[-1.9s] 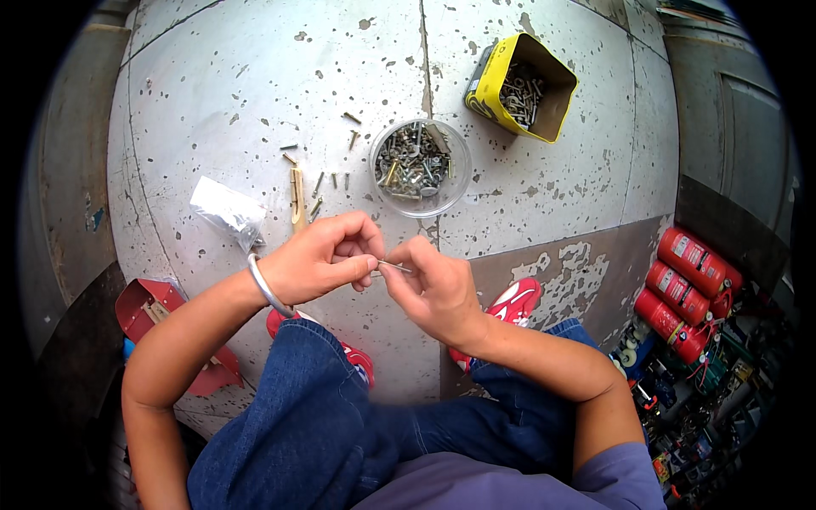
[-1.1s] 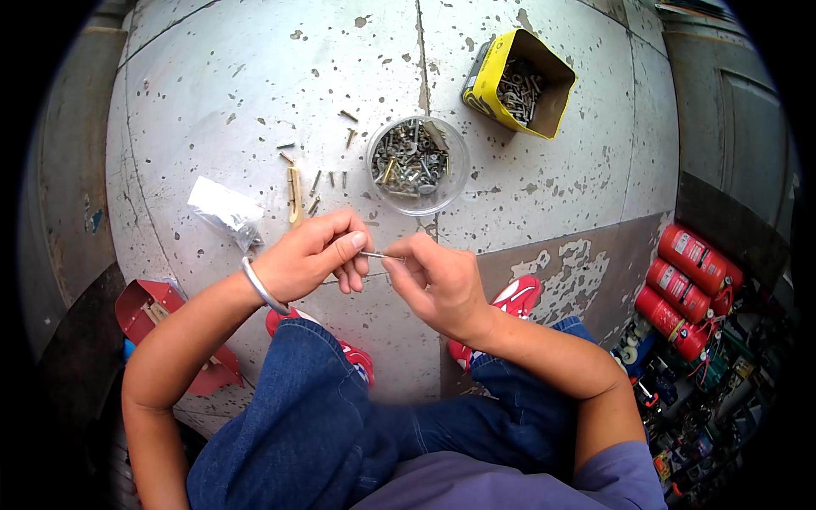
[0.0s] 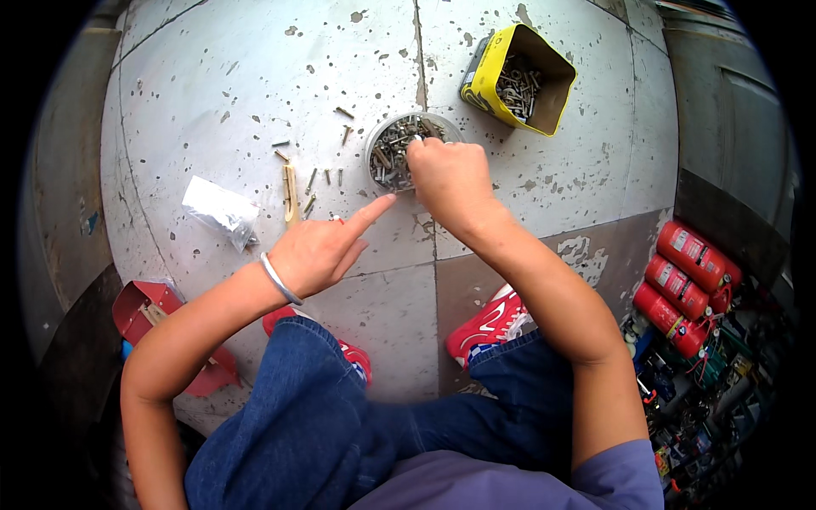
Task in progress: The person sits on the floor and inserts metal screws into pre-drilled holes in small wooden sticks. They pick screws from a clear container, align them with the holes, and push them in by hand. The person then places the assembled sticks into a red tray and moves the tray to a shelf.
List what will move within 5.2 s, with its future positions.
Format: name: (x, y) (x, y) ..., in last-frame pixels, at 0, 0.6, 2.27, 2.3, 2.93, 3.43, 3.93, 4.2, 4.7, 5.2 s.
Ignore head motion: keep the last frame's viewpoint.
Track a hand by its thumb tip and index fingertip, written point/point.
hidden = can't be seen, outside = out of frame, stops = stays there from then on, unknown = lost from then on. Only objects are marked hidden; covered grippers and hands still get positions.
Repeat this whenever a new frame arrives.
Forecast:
short silver screw: hidden hidden hidden hidden hidden hidden (360, 260) (361, 262) (359, 253) (358, 244)
left hand: (359, 247)/(384, 194) (361, 254)/(384, 196) (356, 248)/(370, 243) (355, 247)/(370, 242) (366, 261)/(384, 267) (368, 250)/(387, 259) (350, 217)/(389, 248) (357, 226)/(389, 250) unknown
right hand: (422, 166)/(427, 167) (443, 149)/(445, 151) (405, 171)/(402, 164) (403, 176)/(401, 165) (437, 157)/(417, 151) (450, 155)/(433, 148) (422, 171)/(419, 168) (437, 182)/(439, 178) (440, 176)/(438, 176) (410, 177)/(414, 171)

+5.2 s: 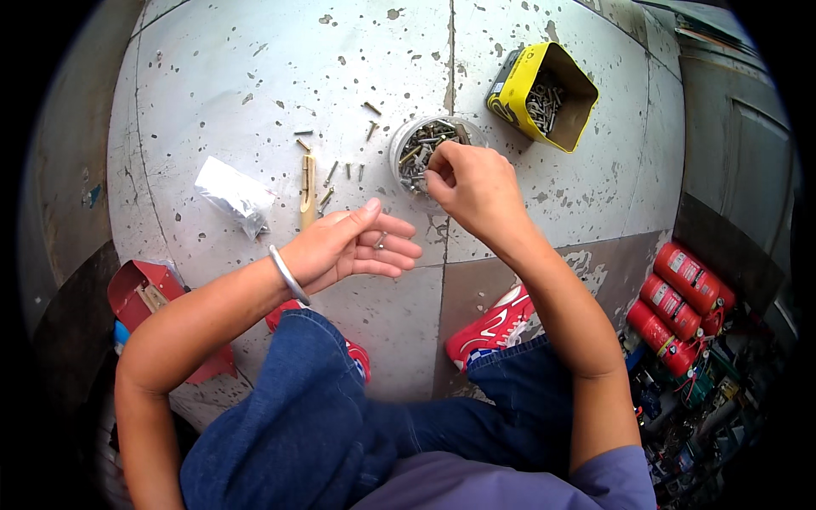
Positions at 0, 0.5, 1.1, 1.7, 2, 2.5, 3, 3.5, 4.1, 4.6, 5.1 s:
small wooden stick with holes: (307, 194) (307, 194) (307, 194) (307, 194) (306, 216) (336, 257) (310, 268) (331, 282) (266, 229) (316, 211) (304, 214)
short silver screw: hidden (395, 249) (374, 255) hidden hidden hidden hidden hidden hidden hidden hidden
left hand: (378, 200)/(408, 232) (367, 190)/(420, 232) (367, 244)/(390, 242) (291, 256)/(305, 244) (260, 224)/(272, 212) (330, 212)/(362, 251) (283, 199)/(321, 291) (326, 220)/(351, 289) (256, 193)/(277, 233) (330, 211)/(315, 192) (322, 200)/(315, 197)
right hand: (436, 179)/(441, 174) (427, 241)/(423, 232) (390, 265)/(386, 256) (336, 229)/(346, 210) (303, 201)/(322, 191) (360, 219)/(349, 204) (373, 219)/(357, 202) (361, 245)/(351, 228) (348, 213)/(353, 184) (361, 186)/(355, 178) (358, 198)/(354, 187)

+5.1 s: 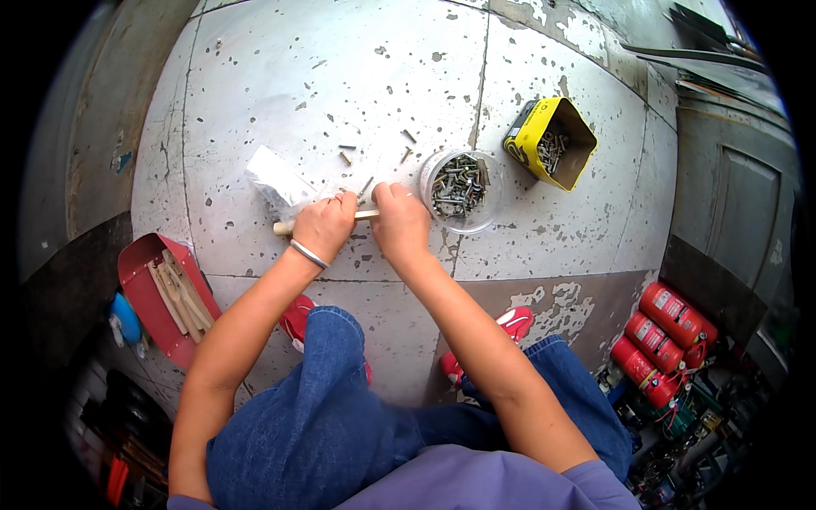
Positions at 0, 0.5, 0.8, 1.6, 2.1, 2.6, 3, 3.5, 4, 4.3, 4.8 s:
small wooden stick with holes: (331, 221) (368, 222) (344, 160) (358, 154) (367, 184) (403, 212) (360, 237) (339, 235) (335, 233) (332, 232) (326, 231)
brass-colored screw: (407, 154) (407, 154) (407, 154) hidden hidden (442, 136) (424, 167) (394, 220) (390, 230) (391, 230) (386, 223)
left hand: (349, 210)/(344, 206) (389, 223)/(382, 211) (364, 169)/(362, 150) (352, 164)/(344, 152) (395, 185)/(384, 185) (439, 211)/(433, 210) (384, 221)/(427, 186) (387, 227)/(390, 216) (380, 235)/(379, 224) (380, 231)/(379, 224) (374, 224)/(373, 215)
right hand: (384, 212)/(383, 202) (437, 208)/(442, 198) (417, 200)/(417, 192) (407, 144)/(404, 141) (394, 143)/(391, 144) (453, 147)/(456, 139) (438, 214)/(436, 196) (407, 227)/(411, 212) (400, 231)/(397, 226) (405, 220)/(399, 220) (390, 220)/(389, 216)

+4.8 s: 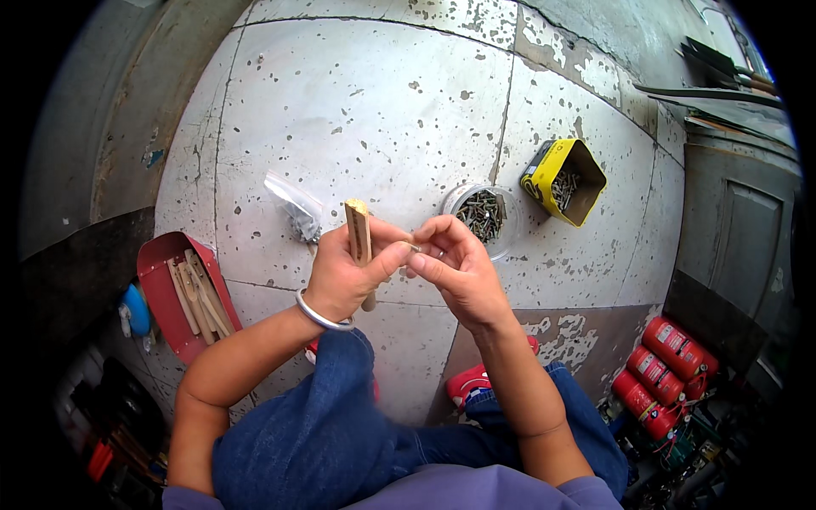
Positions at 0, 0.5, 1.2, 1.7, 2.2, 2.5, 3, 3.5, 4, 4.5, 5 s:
small wooden stick with holes: (361, 250) (362, 246) (353, 252) (371, 274) (387, 270) (386, 268) (385, 273) (373, 270) (359, 253) stops
brass-colored screw: (413, 247) (406, 241) (397, 233) (412, 252) (400, 248) (396, 254) hidden hidden hidden hidden hidden
left hand: (404, 247)/(402, 239) (405, 240)/(402, 234) (389, 229)/(388, 231) (402, 241)/(402, 253) (397, 279)/(411, 240) (396, 276)/(411, 219) (386, 250)/(420, 220) (368, 221)/(411, 207) (397, 256)/(392, 236) (394, 252)/(390, 238) (391, 244)/(386, 242)
right hand: (419, 245)/(417, 241) (416, 245)/(407, 243) (426, 246)/(431, 233) (414, 257)/(409, 241) (412, 260)/(418, 251) (406, 268)/(418, 260) (420, 240)/(430, 243) (406, 254)/(405, 241) (418, 250)/(413, 244) (416, 246)/(412, 262) (411, 251)/(417, 252)

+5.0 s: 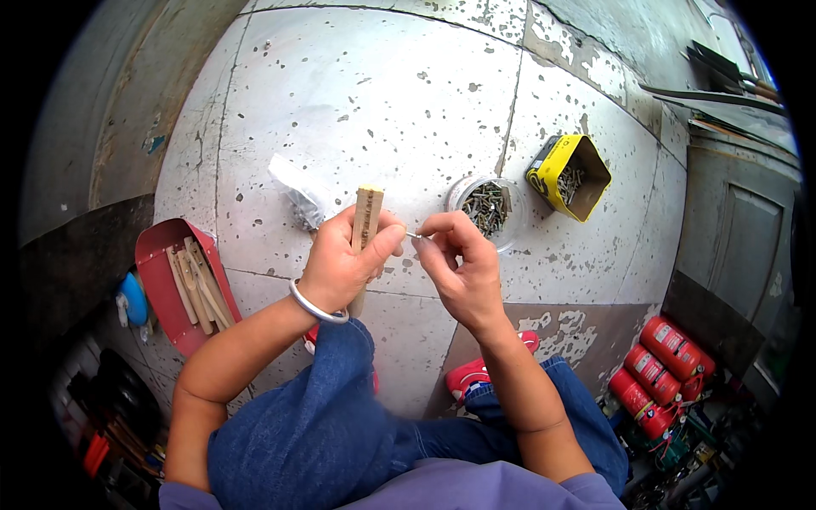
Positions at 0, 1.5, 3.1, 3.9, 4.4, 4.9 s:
small wooden stick with holes: (362, 242) (387, 240) (370, 273) (375, 268) stops
short silver screw: (416, 236) hidden (397, 232) (403, 232) (405, 232) (411, 233)
left hand: (398, 232)/(393, 230) (405, 245)/(390, 240) (366, 219)/(385, 227) (375, 217)/(383, 233) (378, 220)/(383, 236) (384, 224)/(390, 234)
right hand: (419, 239)/(424, 241) (402, 240)/(415, 233) (402, 244)/(404, 226) (405, 237)/(403, 223) (413, 236)/(407, 231) (412, 241)/(409, 234)

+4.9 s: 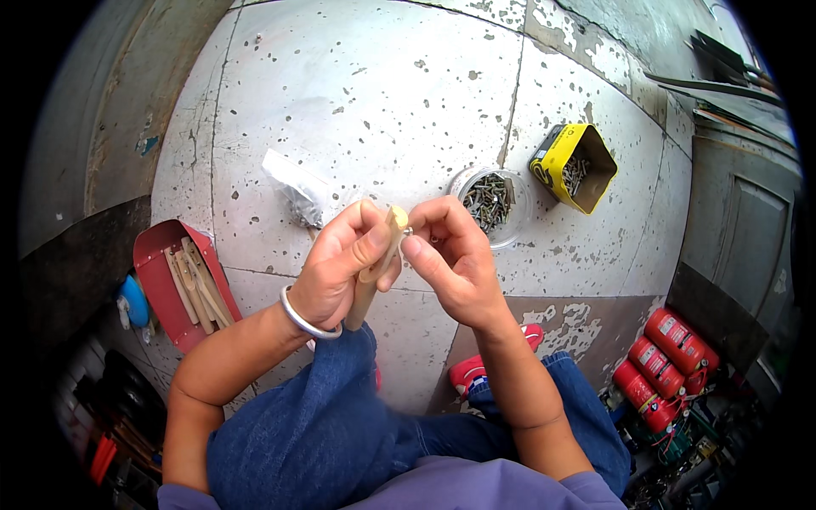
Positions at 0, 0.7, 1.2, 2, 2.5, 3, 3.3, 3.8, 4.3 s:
small wooden stick with holes: (375, 268) (375, 267) (373, 261) (363, 250) (367, 244) (371, 238) (376, 237) stops
short silver screw: (408, 231) (410, 232) (406, 222) (352, 193) (365, 172) (376, 170) (381, 170) (381, 171) (389, 178)
short silver screw: hidden hidden hidden hidden (417, 205) (391, 209) (394, 206) (395, 212) (401, 217)
left hand: (379, 223)/(387, 232) (380, 221)/(386, 233) (380, 214)/(386, 230) (349, 201)/(375, 208) (357, 197)/(392, 178) (360, 191)/(398, 164) (365, 190)/(402, 163) (365, 193)/(403, 165) (373, 200)/(403, 172)
right hand: (409, 240)/(407, 232) (414, 229)/(409, 232) (420, 221)/(404, 234) (444, 208)/(429, 195) (423, 209)/(416, 194) (404, 215)/(401, 207) (411, 209)/(412, 202) (405, 221)/(409, 206) (411, 226)/(416, 207)

